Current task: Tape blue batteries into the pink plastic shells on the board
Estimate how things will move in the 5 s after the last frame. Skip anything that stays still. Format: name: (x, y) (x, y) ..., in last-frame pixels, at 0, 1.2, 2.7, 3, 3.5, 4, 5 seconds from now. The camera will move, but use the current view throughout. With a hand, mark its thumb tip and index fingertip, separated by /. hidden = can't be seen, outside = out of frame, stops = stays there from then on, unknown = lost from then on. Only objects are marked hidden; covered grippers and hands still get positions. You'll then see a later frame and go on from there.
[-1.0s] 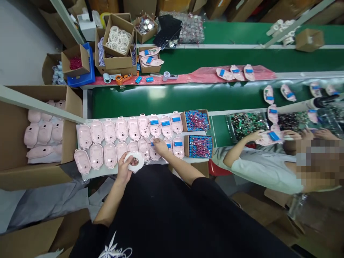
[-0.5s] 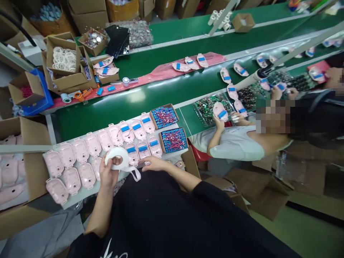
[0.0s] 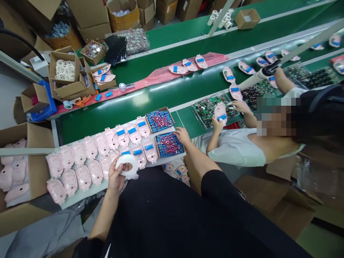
white tape roll: (127, 166) (119, 180) (93, 188) (87, 197) (70, 201) (75, 192) (113, 182)
blue battery: hidden (132, 163) (107, 175) (121, 145) (114, 161) (113, 160) (112, 159)
left hand: (122, 164)/(122, 157) (120, 178)/(120, 171) (92, 186)/(96, 180) (84, 190)/(87, 187) (68, 196)/(72, 193) (70, 189)/(75, 185) (114, 178)/(112, 171)
right hand: (175, 132)/(174, 134) (129, 173)/(126, 159) (104, 185)/(107, 169) (115, 148)/(119, 142) (116, 164)/(113, 161) (117, 162)/(113, 162) (115, 162)/(111, 160)

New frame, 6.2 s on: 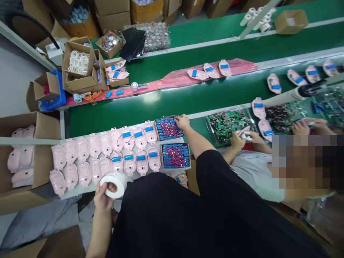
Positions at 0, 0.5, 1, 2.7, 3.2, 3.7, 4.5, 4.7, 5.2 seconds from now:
white tape roll: (113, 185) (127, 176) (123, 179) hidden (86, 157) (106, 163) (138, 173) (134, 177) (97, 190)
blue battery: hidden (169, 147) (134, 174) hidden (116, 136) stops
blue battery: hidden hidden hidden hidden hidden hidden (166, 153) (149, 166) (113, 179)
left hand: (106, 182)/(108, 186) (128, 176)/(127, 168) (126, 178)/(125, 171) unknown
right hand: (176, 120)/(176, 118) (167, 143)/(166, 136) (133, 183)/(128, 167) (109, 139)/(106, 138) (110, 175)/(111, 176) (180, 122)/(177, 118) (167, 155)/(164, 147) (149, 174)/(141, 166) (110, 176)/(111, 168)

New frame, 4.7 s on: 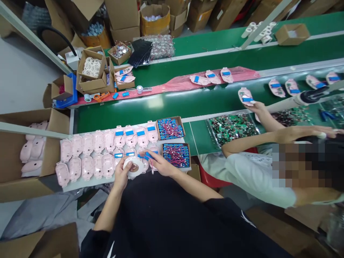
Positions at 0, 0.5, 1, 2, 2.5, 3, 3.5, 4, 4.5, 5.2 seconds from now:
white tape roll: (133, 166) (98, 176) (56, 188) (65, 169) (97, 165) (119, 166) (132, 164) (92, 176) (51, 193) (50, 187)
blue battery: (148, 156) (113, 168) (107, 161) stops
blue battery: hidden hidden hidden hidden hidden hidden (149, 154) (112, 168) (99, 160) (94, 164)
left hand: (131, 162)/(131, 159) (90, 173)/(95, 171) (50, 184)/(55, 183) (55, 170)/(61, 165) (91, 166)/(95, 161) (115, 166)/(115, 162) (132, 161)/(130, 157) (88, 173)/(93, 170) (48, 188)/(54, 185) (44, 186)/(51, 181)
right hand: (146, 162)/(140, 156) (111, 164)/(112, 158) (107, 163)/(106, 158) (80, 176)/(84, 172) (164, 131)/(163, 131) unknown

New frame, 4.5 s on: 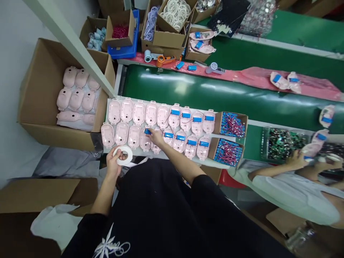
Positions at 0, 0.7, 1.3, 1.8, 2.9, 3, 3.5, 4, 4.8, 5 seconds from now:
white tape roll: (123, 155) (125, 149) (193, 138) (222, 158) (207, 152) (198, 152) (135, 148) (132, 146) (131, 147) (135, 139)
blue battery: hidden hidden hidden hidden (211, 148) (206, 138) (160, 113) (160, 113) stops
left hand: (122, 149)/(122, 147) (121, 146)/(121, 142) (192, 140)/(185, 135) (225, 157)/(212, 157) (213, 149)/(201, 146) (202, 147)/(191, 147) (135, 141)/(132, 143) (131, 140)/(130, 141) (130, 141)/(129, 142) (132, 136)/(131, 134)
right hand: (147, 136)/(146, 130) (143, 136)/(142, 132) (193, 156)/(189, 155) (243, 117)/(241, 114) (220, 148)/(209, 137) (214, 133)/(206, 125) (163, 114)/(161, 111) (162, 115)/(161, 113) (159, 114)/(160, 108) (158, 116)/(160, 108)

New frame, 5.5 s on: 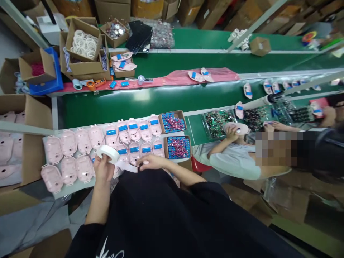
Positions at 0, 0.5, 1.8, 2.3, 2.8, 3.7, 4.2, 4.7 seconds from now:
white tape roll: (108, 154) (131, 181) (138, 175) (69, 179) (16, 230) (73, 179) (124, 144) (127, 180)
blue battery: hidden hidden (146, 165) (88, 163) (96, 134) stops
left hand: (104, 153)/(101, 151) (131, 178)/(121, 173) (141, 175)/(134, 168) (58, 177)/(66, 171) outside/(11, 226) (60, 179)/(67, 175) (113, 146)/(116, 145) (120, 177)/(121, 177)
right hand: (141, 161)/(138, 160) (176, 115)/(171, 113) (148, 174)/(136, 163) (85, 162)/(91, 155) (93, 137)/(93, 130) (95, 141)/(92, 136) (145, 171)/(145, 170) (179, 116)/(178, 115)

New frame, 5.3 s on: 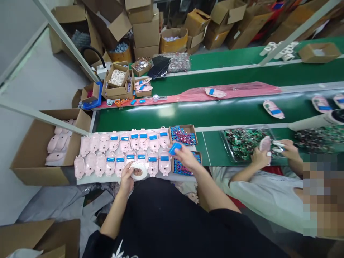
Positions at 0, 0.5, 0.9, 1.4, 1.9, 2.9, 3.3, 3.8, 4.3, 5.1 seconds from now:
white tape roll: (138, 171) (111, 170) (93, 170) (76, 176) (64, 183) (76, 169) (75, 171) (79, 172) (96, 153) (74, 156)
blue battery: (175, 148) (128, 170) (94, 166) (107, 132) (102, 137) (107, 135) (101, 138) (100, 138) (100, 138) (87, 137)
pink plastic shell: (104, 143) (104, 143) (104, 143) (104, 143) (104, 143) (104, 143) (104, 143) (102, 144) (99, 141) (87, 140)
right hand: (175, 147)/(173, 142) (131, 178)/(131, 167) (99, 173)/(106, 162) (100, 135)/(107, 131) (103, 136)/(103, 136) (107, 136)/(109, 134) (105, 140)/(103, 137) (103, 140)/(105, 140) (103, 140)/(103, 137) (97, 173)/(100, 174)

